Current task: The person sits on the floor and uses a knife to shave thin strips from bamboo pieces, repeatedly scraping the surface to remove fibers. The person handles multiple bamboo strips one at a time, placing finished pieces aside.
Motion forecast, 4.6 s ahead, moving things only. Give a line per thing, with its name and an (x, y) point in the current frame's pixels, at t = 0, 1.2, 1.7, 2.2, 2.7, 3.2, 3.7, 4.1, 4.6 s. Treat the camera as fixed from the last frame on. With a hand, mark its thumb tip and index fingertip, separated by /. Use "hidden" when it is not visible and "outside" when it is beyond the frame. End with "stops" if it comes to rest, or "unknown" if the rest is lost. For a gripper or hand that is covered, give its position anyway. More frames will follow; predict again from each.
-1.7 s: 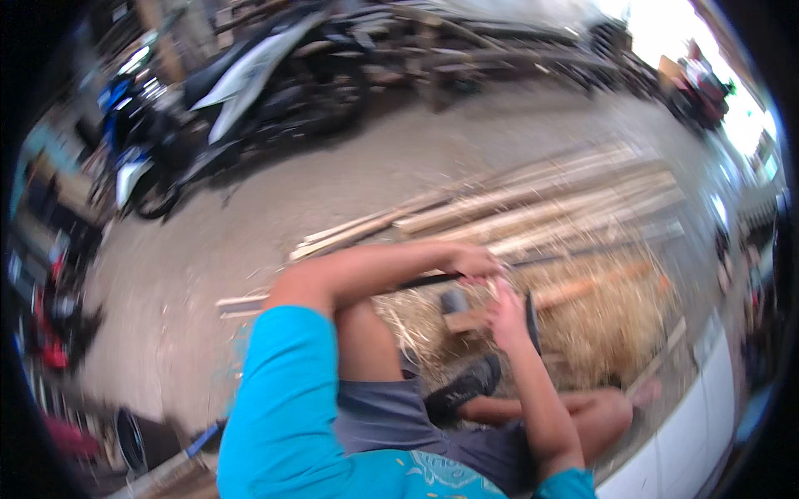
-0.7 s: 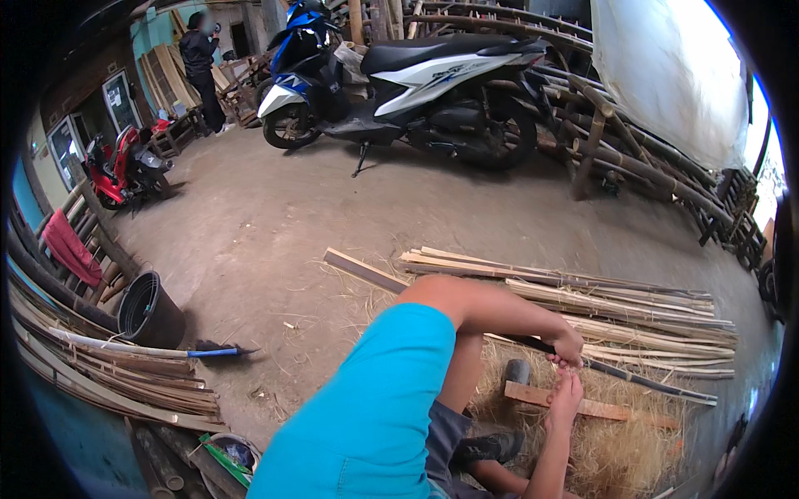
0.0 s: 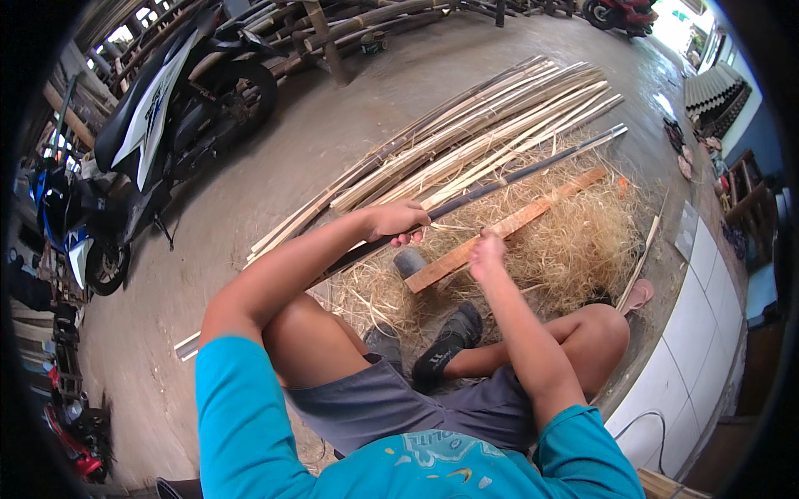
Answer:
dark-skinned split bamboo strips: (399, 232) (422, 220) (421, 220) (409, 207) (419, 216) stops
left hand: (434, 221)/(429, 229) (436, 222)/(438, 230) (439, 215)/(431, 231) (427, 207)/(414, 220) (439, 214)/(426, 227) (440, 217)/(426, 231) (437, 217)/(426, 233) (438, 212)/(428, 231) (442, 210)/(432, 230)
right hand: (488, 226)/(486, 231) (444, 210)/(437, 209) (451, 221)/(446, 233) (543, 186)/(532, 188) (439, 232)/(444, 230) (437, 228)/(433, 236) (444, 222)/(442, 225) (437, 228)/(438, 232) (435, 228)/(432, 233)

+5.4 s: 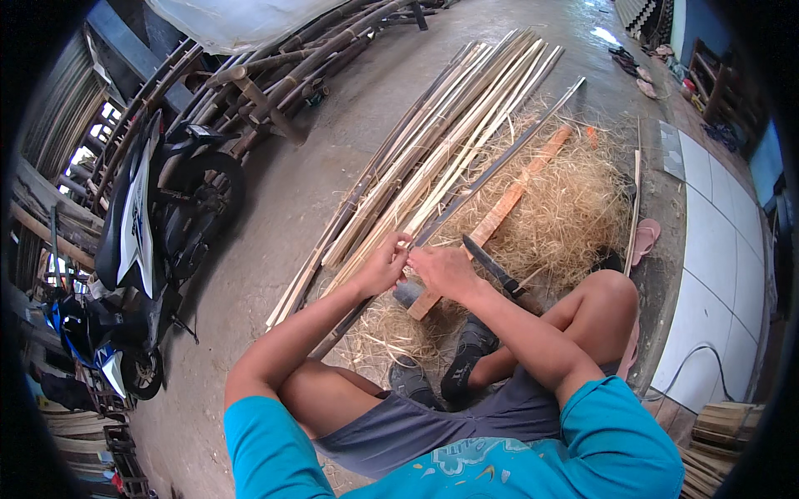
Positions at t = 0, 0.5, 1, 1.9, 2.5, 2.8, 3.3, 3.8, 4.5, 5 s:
dark-skinned split bamboo strips: (404, 252) (418, 260) (420, 270) (448, 276) (454, 274) (444, 278) (444, 275) (440, 278) (438, 284) (421, 297)
left hand: (408, 254)/(411, 245) (420, 266)/(421, 270) (418, 274)/(423, 273) (464, 260)/(462, 252) (462, 275)/(455, 264) (453, 266)/(441, 267) (455, 269)/(437, 273) (446, 272)/(433, 273) (448, 267)/(437, 269) (415, 285)/(420, 287)
right hand: (413, 263)/(418, 256) (430, 248)/(435, 246) (418, 260)/(417, 259) (424, 295)/(423, 297) (432, 306)/(431, 306) (431, 302)/(433, 306) (427, 308)/(431, 312) (421, 316)/(424, 315) (422, 310)/(422, 299) (423, 288)/(422, 284)

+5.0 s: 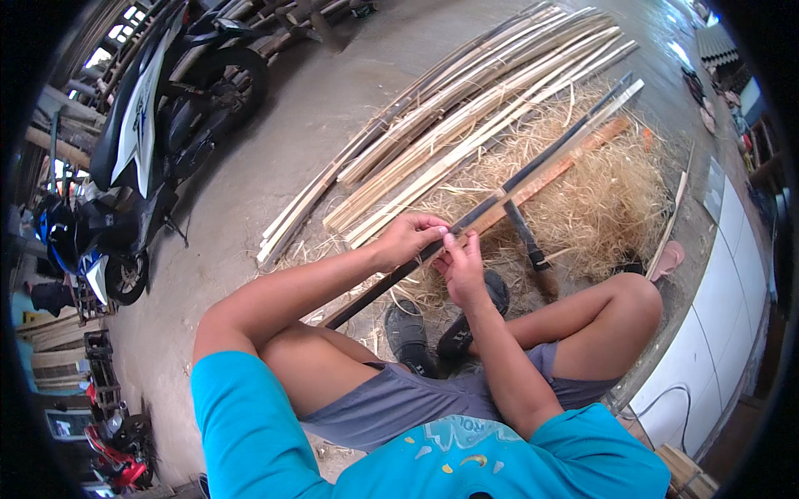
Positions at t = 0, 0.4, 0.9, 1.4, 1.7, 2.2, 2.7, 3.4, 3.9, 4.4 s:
knife with dark handle: (527, 240) (527, 240) (527, 240) (527, 240) (527, 240) (526, 236) (543, 228) (509, 173) (541, 161) (530, 215)
dark-skinned split bamboo strips: (443, 243) (445, 241) (427, 227) (391, 140) (394, 127) (400, 105) stops
small bunch of pale bamboo strips: (469, 147) (469, 147) (469, 147) (469, 147) (469, 147) (469, 147) (473, 124) (494, 128) (499, 134) (462, 153)
left hand: (444, 230)/(448, 233) (440, 229)/(442, 241) (399, 230)/(403, 242) (339, 197)/(348, 210) (339, 179)/(329, 183) (359, 198)/(354, 184) (379, 215)/(377, 203) (389, 239)/(370, 238) (380, 246)/(360, 245) (403, 178)/(394, 162)
right hand: (451, 234)/(450, 230) (462, 221)/(457, 224) (439, 206)/(436, 213) (454, 65)/(456, 81) (462, 193)/(457, 162) (533, 272)/(547, 252) (547, 259)/(559, 245) (526, 197)/(533, 190) (544, 187)/(551, 181) (522, 239)/(525, 237)

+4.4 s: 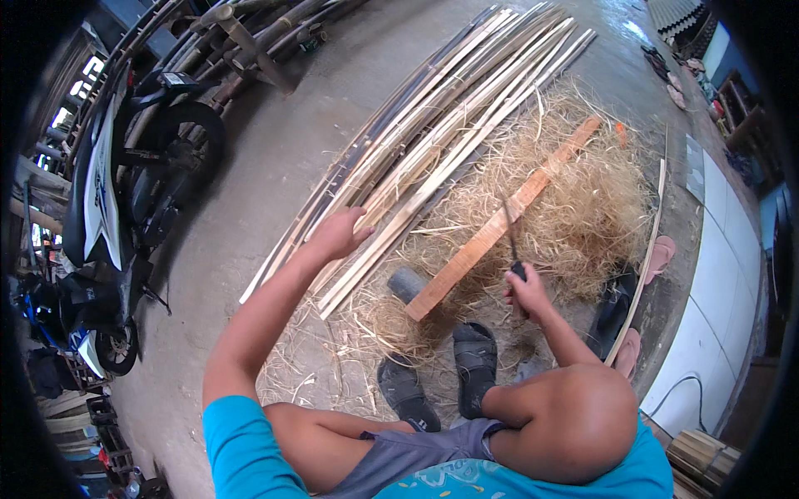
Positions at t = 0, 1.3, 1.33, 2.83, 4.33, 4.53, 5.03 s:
knife with dark handle: (513, 246) hidden hidden (452, 318) hidden (459, 258) (517, 259)
pale bamboo strip: (406, 171) (515, 188) (516, 196) (514, 204) (514, 202) (510, 203) (522, 203)
left hand: (372, 233)/(361, 215) (508, 192)/(503, 198) (516, 200)/(511, 206) (531, 202)/(521, 209) (524, 198)/(521, 204) (520, 200)/(517, 206) (414, 270)/(408, 271)
right hand: (507, 273)/(510, 268) (469, 361)/(462, 339) (472, 361)/(465, 344) (476, 359)/(475, 343) (472, 371)/(474, 353) (467, 332)/(472, 323) (533, 295)/(535, 268)

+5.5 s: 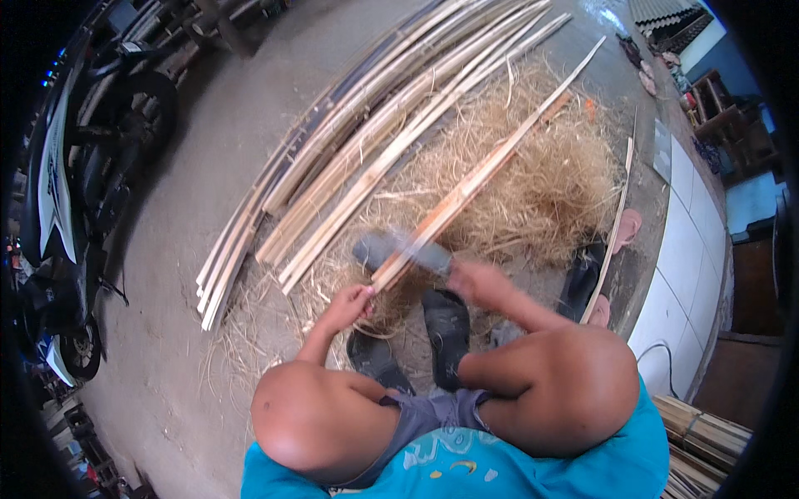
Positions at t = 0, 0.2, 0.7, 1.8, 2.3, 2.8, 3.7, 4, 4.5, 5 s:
knife with dark handle: (428, 257) (556, 193) (481, 209) (412, 290) (455, 241) (551, 190) (438, 244) (471, 224) (514, 201) (554, 180)
pale bamboo strip: (447, 212) (460, 216) (443, 206) (446, 219) (458, 219) (449, 219) (443, 212) (447, 225) (438, 233) (436, 228)
left hand: (374, 289)/(375, 302) (361, 301)/(361, 308) (366, 296)/(367, 312) (372, 299)/(364, 305) (359, 309)/(358, 325) (357, 315)/(350, 324) (370, 298)/(373, 319) (348, 320)/(351, 338) (325, 331)/(324, 346) (341, 319)/(336, 324)
right hand: (461, 278)/(460, 266) (527, 223)/(529, 218) (492, 247)/(495, 244) (459, 290)/(460, 273) (487, 249)/(488, 239) (538, 217)/(540, 217) (476, 255)/(480, 245) (486, 241)/(487, 231) (545, 222)/(550, 216) (552, 208)/(555, 206)

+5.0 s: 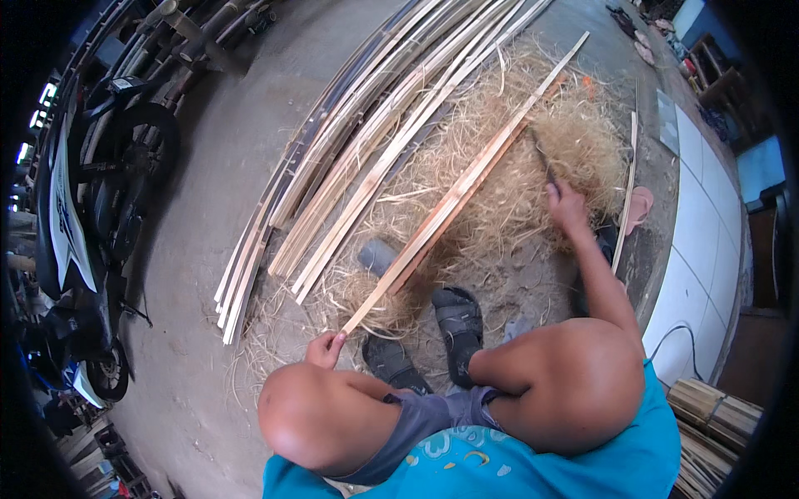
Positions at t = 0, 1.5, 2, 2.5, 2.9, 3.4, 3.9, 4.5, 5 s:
knife with dark handle: (546, 165) (457, 229) (504, 184) (427, 263) (532, 167) (444, 240) (499, 197) (416, 285) (498, 189)
pale bamboo strip: (428, 230) (427, 227) (434, 225) (434, 220) (429, 231) (440, 218) (441, 220) (436, 222) (433, 232)
left hand: (348, 328)/(344, 333) (364, 323)/(357, 324) (370, 311)/(373, 332) (373, 298)/(378, 318) (350, 323)/(353, 344) (381, 297)/(371, 304) (372, 312)/(361, 314) (379, 309)/(370, 316) (352, 329)/(352, 347)
right hand: (546, 194)/(550, 192) (491, 242)/(493, 239) (491, 225)/(494, 218) (468, 265)/(468, 248) (536, 201)/(539, 197) (461, 275)/(462, 255) (504, 231)/(507, 217) (461, 277)/(462, 261) (503, 224)/(506, 211)

